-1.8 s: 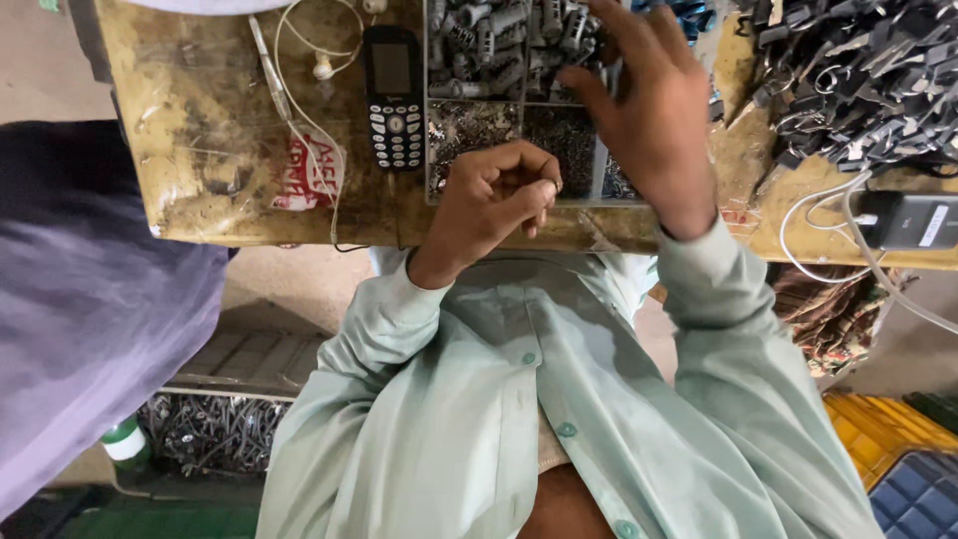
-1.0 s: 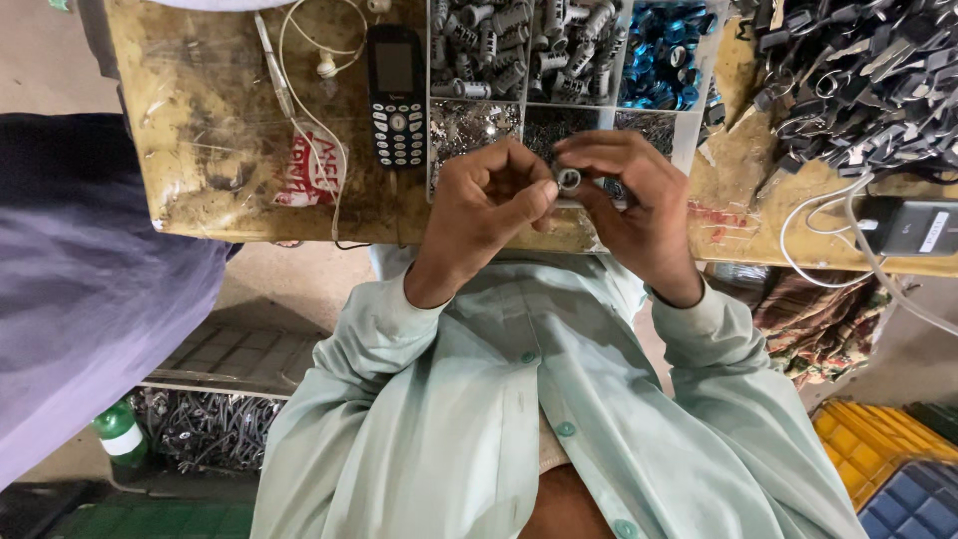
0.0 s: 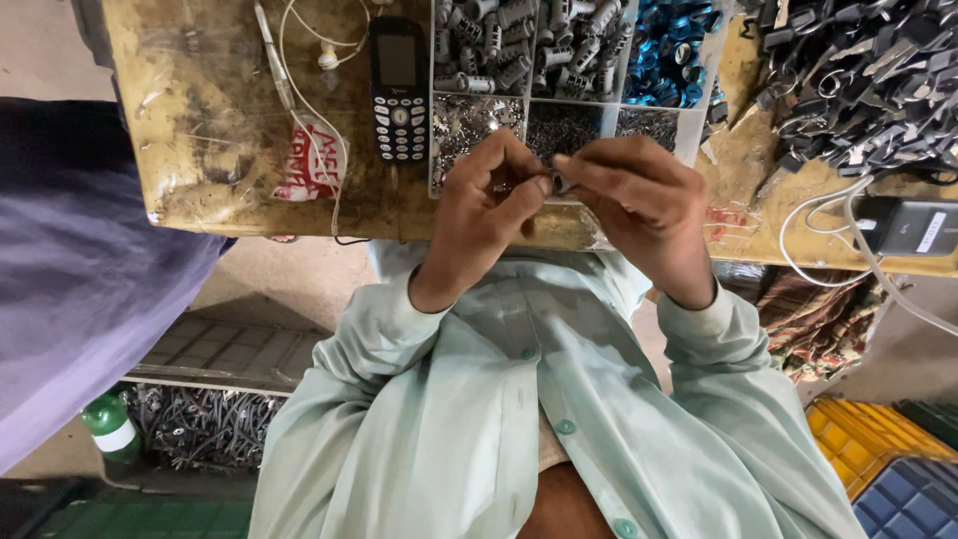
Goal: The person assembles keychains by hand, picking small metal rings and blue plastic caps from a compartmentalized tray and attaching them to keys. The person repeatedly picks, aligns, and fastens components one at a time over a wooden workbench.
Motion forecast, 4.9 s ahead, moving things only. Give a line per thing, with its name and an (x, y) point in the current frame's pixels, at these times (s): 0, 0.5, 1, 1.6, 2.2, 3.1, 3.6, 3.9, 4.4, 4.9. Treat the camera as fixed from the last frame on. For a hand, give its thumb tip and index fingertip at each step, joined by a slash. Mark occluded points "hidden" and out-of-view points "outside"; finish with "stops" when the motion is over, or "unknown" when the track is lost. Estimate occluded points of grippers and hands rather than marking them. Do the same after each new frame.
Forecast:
grey lock cylinder: (557, 183) (564, 187) (569, 162) (594, 168) (592, 172) (588, 180) hidden hidden hidden hidden
blue cap: hidden hidden hidden (628, 165) (614, 173) (591, 186) (586, 187) (583, 188) hidden hidden
black-headed keys on a ring: (716, 114) (716, 114) (716, 114) (716, 114) (716, 114) (727, 113) (597, 168) (581, 165) hidden hidden
left hand: (546, 179)/(534, 183) (550, 188)/(530, 192) (563, 177)/(567, 158) (570, 203)/(585, 182) (566, 189)/(580, 148) (591, 193)/(599, 165) (582, 205)/(588, 173) (577, 206)/(584, 172) (496, 170)/(484, 171) (483, 165)/(485, 155)
right hand: (571, 186)/(562, 161) (574, 193)/(575, 169) (609, 146)/(615, 122) (641, 170)/(638, 150) (589, 173)/(597, 157) (714, 147)/(738, 122) (601, 204)/(639, 175) (566, 229)/(603, 165) (575, 165)/(588, 147) (589, 157)/(593, 146)

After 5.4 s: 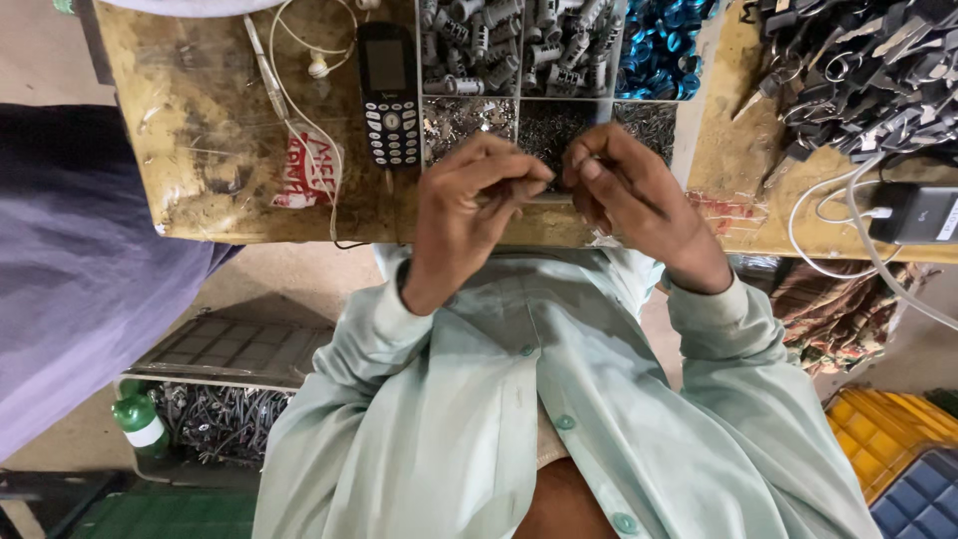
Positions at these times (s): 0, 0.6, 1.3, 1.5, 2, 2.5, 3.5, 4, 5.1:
small metal shutter piece: (542, 180) (581, 189) (570, 183) (572, 185) (589, 176) (585, 173) (650, 159) (606, 174) (559, 158)
left hand: (538, 175)/(546, 164) (561, 191)/(575, 174) (564, 186)/(564, 182) (565, 188)/(564, 183) (582, 179)/(582, 172) (570, 172)/(580, 171) (647, 166)/(654, 165) (593, 179)/(604, 180) (547, 160)/(554, 163)
right hand: (589, 164)/(579, 170) (596, 188)/(579, 193) (638, 167)/(650, 154) (644, 157)/(656, 146) (639, 159)/(646, 153) (600, 179)/(600, 178) (654, 173)/(660, 155) (629, 154)/(625, 135) (587, 149)/(570, 127)

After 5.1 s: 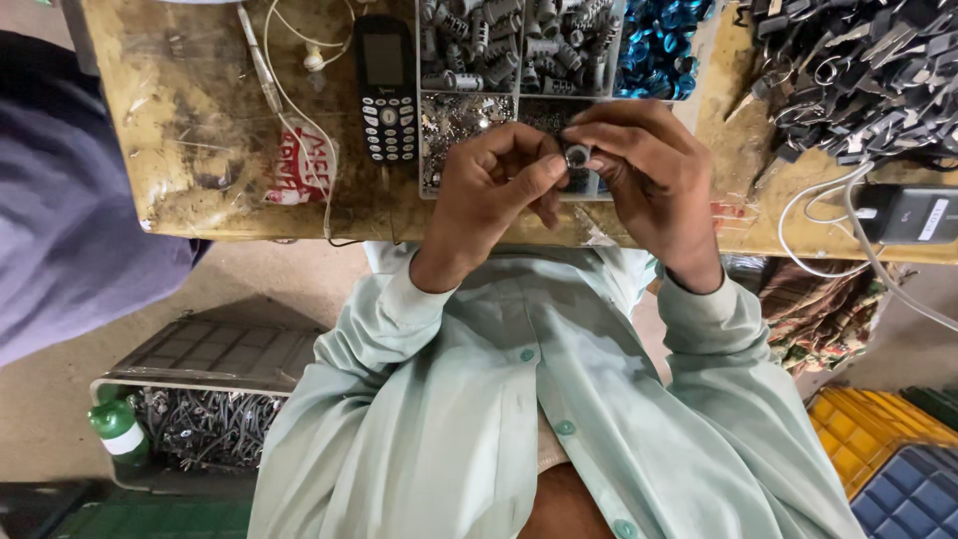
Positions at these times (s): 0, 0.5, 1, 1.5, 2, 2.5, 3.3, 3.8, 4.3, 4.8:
grey lock cylinder: (576, 156) (569, 172) (575, 183) (574, 174) (579, 159) (577, 178) (572, 176) (564, 171) (564, 184) (628, 140)
blue cap: hidden hidden hidden hidden (622, 133) (585, 180) (580, 180) (570, 172) (569, 186) (633, 144)
black-headed keys on a ring: hidden hidden hidden hidden hidden hidden (792, 96) (755, 117) (796, 103) (840, 88)
left hand: (553, 162)/(559, 165) (556, 167)/(550, 172) (568, 193)/(574, 178) (570, 189)/(575, 174) (565, 185)/(580, 165) (573, 199)/(578, 178) (581, 183)/(597, 160) (566, 177)/(583, 149) (561, 195)/(574, 161) (514, 180)/(501, 148)
right hand: (593, 151)/(577, 129) (610, 170)/(576, 150) (656, 57)/(667, 44) (654, 30)/(649, 22) (647, 126)/(624, 110) (601, 181)/(596, 155) (768, 94)/(771, 89) (843, 99)/(804, 121) (618, 176)/(617, 136) (697, 134)/(706, 84)

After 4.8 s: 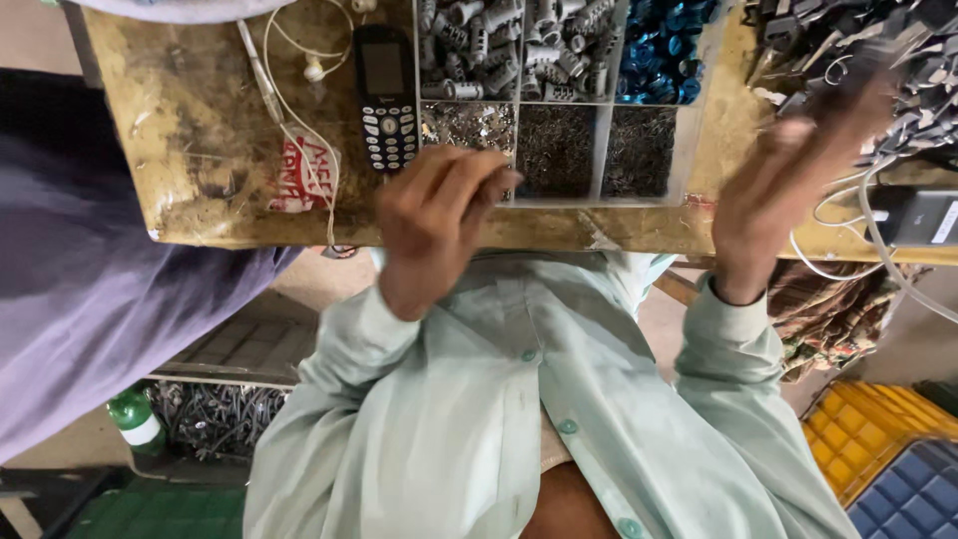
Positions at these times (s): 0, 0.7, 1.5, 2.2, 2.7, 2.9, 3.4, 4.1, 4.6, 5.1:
grey lock cylinder: (632, 137) (746, 57) stops
blue cap: (633, 144) (739, 72) stops
black-headed keys on a ring: (853, 82) (733, 103) stops
small metal shutter piece: hidden hidden hidden (572, 170) (567, 181) (562, 189) (569, 194) (575, 183) (547, 183) (558, 194)
left hand: (515, 180)/(502, 148) (470, 163)/(459, 158) (466, 168)/(470, 152) (557, 176)/(570, 152) (558, 183)/(560, 172) (551, 192)/(556, 186) (563, 197)/(562, 187) (562, 188)/(568, 176) (548, 189)/(551, 181) (547, 195)/(552, 194)
right hand: (704, 131)/(713, 79) (547, 143)/(554, 124) (577, 152)/(580, 143) (584, 174)/(572, 167) (582, 181)/(596, 141) (626, 162)/(629, 144) (656, 154)/(662, 145) (584, 185)/(591, 174) (578, 193)/(560, 182) (613, 43)/(613, 33)

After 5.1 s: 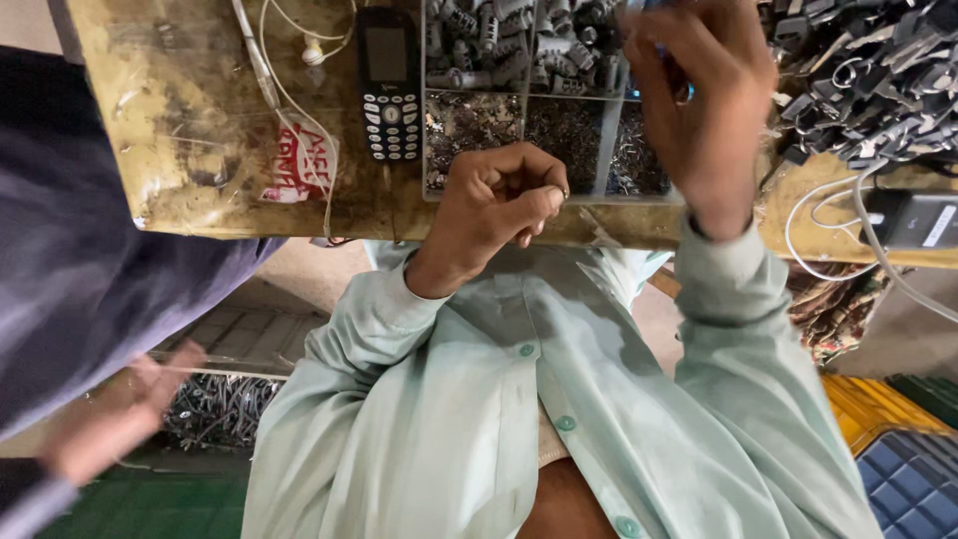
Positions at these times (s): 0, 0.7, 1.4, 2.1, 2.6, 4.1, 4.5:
black-headed keys on a ring: (745, 109) (745, 109) (745, 109) (745, 109) (745, 109) (623, 163) (596, 184)
grey lock cylinder: hidden (579, 165) (565, 179) (581, 178) (594, 179) (584, 190) hidden
left hand: (555, 195)/(559, 194) (556, 182)/(550, 182) (558, 174)/(553, 174) (577, 191)/(588, 179) (576, 210)/(587, 192) (587, 204)/(591, 165) (589, 223)/(580, 202)
right hand: (628, 42)/(629, 32) (576, 183)/(572, 151) (588, 187)/(572, 165) (712, 47)/(729, 42) (621, 189)/(620, 169) (612, 186)/(673, 175) (564, 246)/(587, 169)

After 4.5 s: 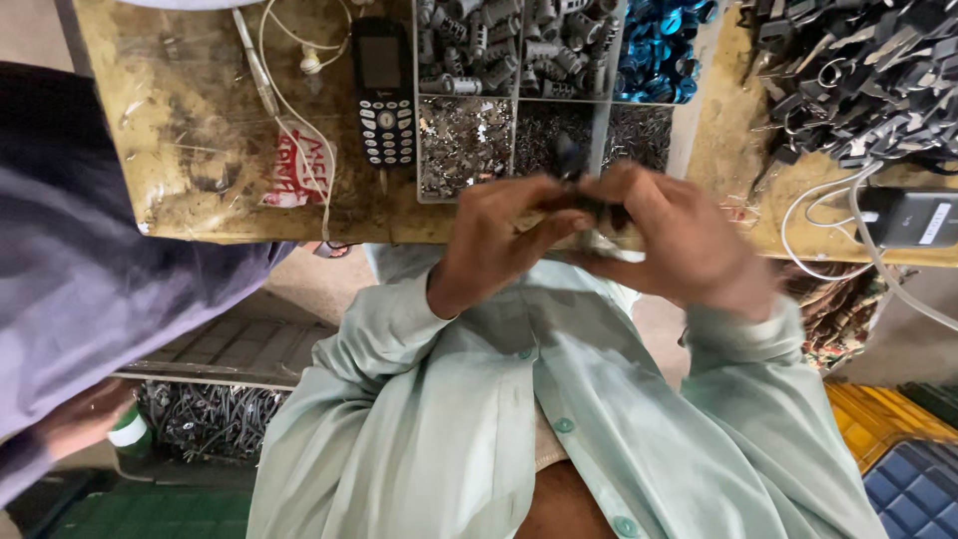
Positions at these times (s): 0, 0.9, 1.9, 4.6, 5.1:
left hand: (580, 222)/(572, 203) (492, 176)/(475, 159) (556, 184)/(553, 172) (552, 195)/(553, 189) (567, 195)/(568, 189)
right hand: (557, 246)/(573, 168) (556, 168)/(559, 154) (572, 182)/(577, 156) unknown

